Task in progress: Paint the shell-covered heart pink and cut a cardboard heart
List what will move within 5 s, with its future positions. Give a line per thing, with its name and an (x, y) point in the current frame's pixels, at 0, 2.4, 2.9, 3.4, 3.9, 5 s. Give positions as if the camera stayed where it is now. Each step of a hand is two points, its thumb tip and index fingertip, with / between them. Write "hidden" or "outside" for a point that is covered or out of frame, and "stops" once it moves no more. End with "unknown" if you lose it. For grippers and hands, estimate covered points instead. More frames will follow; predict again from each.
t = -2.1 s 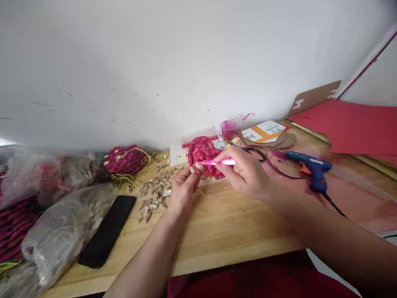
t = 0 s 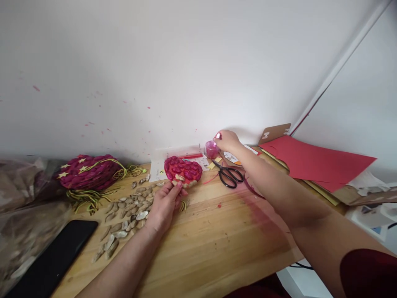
pink shell-covered heart: (183, 171) (201, 178) stops
white and pink paintbrush: (217, 138) (208, 170) stops
left hand: (185, 181)/(181, 188) (194, 190)/(193, 202) unknown
right hand: (215, 140)/(215, 140) (207, 163)/(208, 166) (207, 166)/(206, 167) stops

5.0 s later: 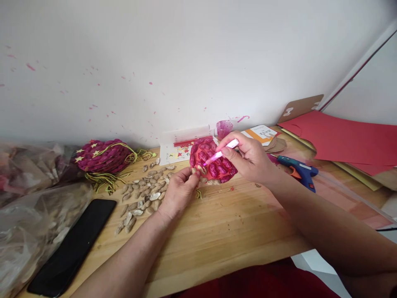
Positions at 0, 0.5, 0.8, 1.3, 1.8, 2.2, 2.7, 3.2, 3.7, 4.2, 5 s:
right hand: (221, 149)/(219, 150) (222, 149)/(219, 149) (222, 149)/(220, 151) (222, 148)/(220, 149) (222, 147)/(221, 149) (223, 147)/(221, 150) (221, 149)/(220, 152) (223, 147)/(222, 149) (219, 153)/(219, 155) (219, 155)/(218, 157) (217, 158)/(216, 161)

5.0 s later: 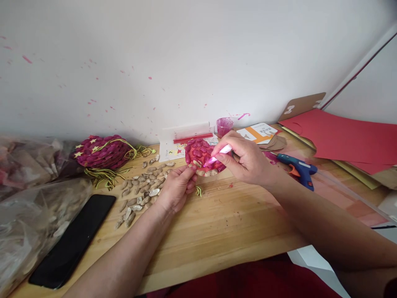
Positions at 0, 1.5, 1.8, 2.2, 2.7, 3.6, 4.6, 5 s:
pink shell-covered heart: (204, 157) (209, 160) (205, 157) (204, 157) (201, 155) (213, 161) (215, 164) (215, 164)
white and pink paintbrush: (218, 156) (228, 140) (243, 108) (227, 117) (226, 118) (222, 153) stops
left hand: (201, 165)/(195, 176) (205, 166)/(199, 176) (203, 166)/(199, 175) (204, 166)/(199, 176) (201, 165)/(197, 173) (204, 166)/(198, 175) (205, 169)/(203, 179) (205, 169)/(202, 178)
right hand: (217, 154)/(216, 157) (229, 135)/(227, 137) (244, 103)/(242, 104) (222, 122)/(226, 120) (222, 121)/(227, 121) (222, 147)/(222, 149) stops

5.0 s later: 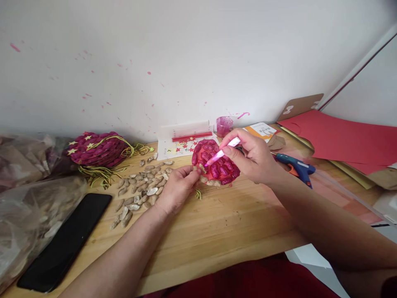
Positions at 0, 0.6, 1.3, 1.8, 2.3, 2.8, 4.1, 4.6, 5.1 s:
pink shell-covered heart: (215, 163) (213, 161) (212, 160) (211, 159) (214, 161) (215, 161) (208, 158) stops
white and pink paintbrush: (223, 151) (224, 151) (222, 153) (224, 153) (224, 151) (226, 150) (221, 156) (217, 159) (218, 156)
right hand: (223, 148)/(222, 148) (223, 149)/(223, 149) (224, 150)/(223, 150) (223, 150)/(223, 150) (223, 149)/(224, 149) (225, 146)/(225, 147) (221, 154)/(220, 155) (216, 158)/(217, 160) (219, 155)/(217, 157)

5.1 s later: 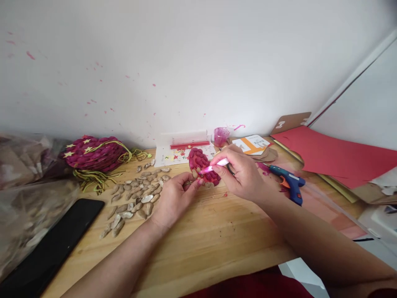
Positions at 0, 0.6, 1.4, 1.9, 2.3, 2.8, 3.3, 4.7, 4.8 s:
white and pink paintbrush: (215, 166) (235, 122) (228, 124) (217, 156) (216, 157) (218, 158) (215, 161) (219, 154) (220, 154)
right hand: (216, 165)/(214, 167) (237, 118)/(235, 119) (225, 123)/(225, 123) (218, 151)/(217, 152) (217, 154)/(217, 155) (217, 156)/(217, 157) (217, 157)/(216, 159) (221, 151)/(220, 151) (221, 150)/(220, 150)

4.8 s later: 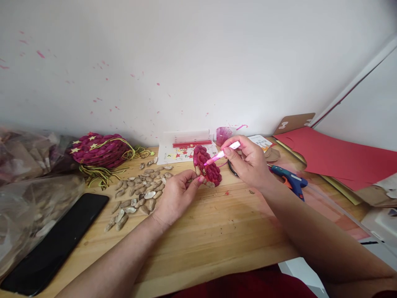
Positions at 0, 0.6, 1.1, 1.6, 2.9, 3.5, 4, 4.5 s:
white and pink paintbrush: (222, 153) (222, 153) (215, 162) (213, 165) (218, 163) (221, 157) stops
right hand: (223, 149)/(222, 149) (223, 150)/(222, 150) (216, 163)/(215, 164) (215, 167)/(213, 169) (218, 163)/(217, 164) (221, 154)/(221, 155) stops

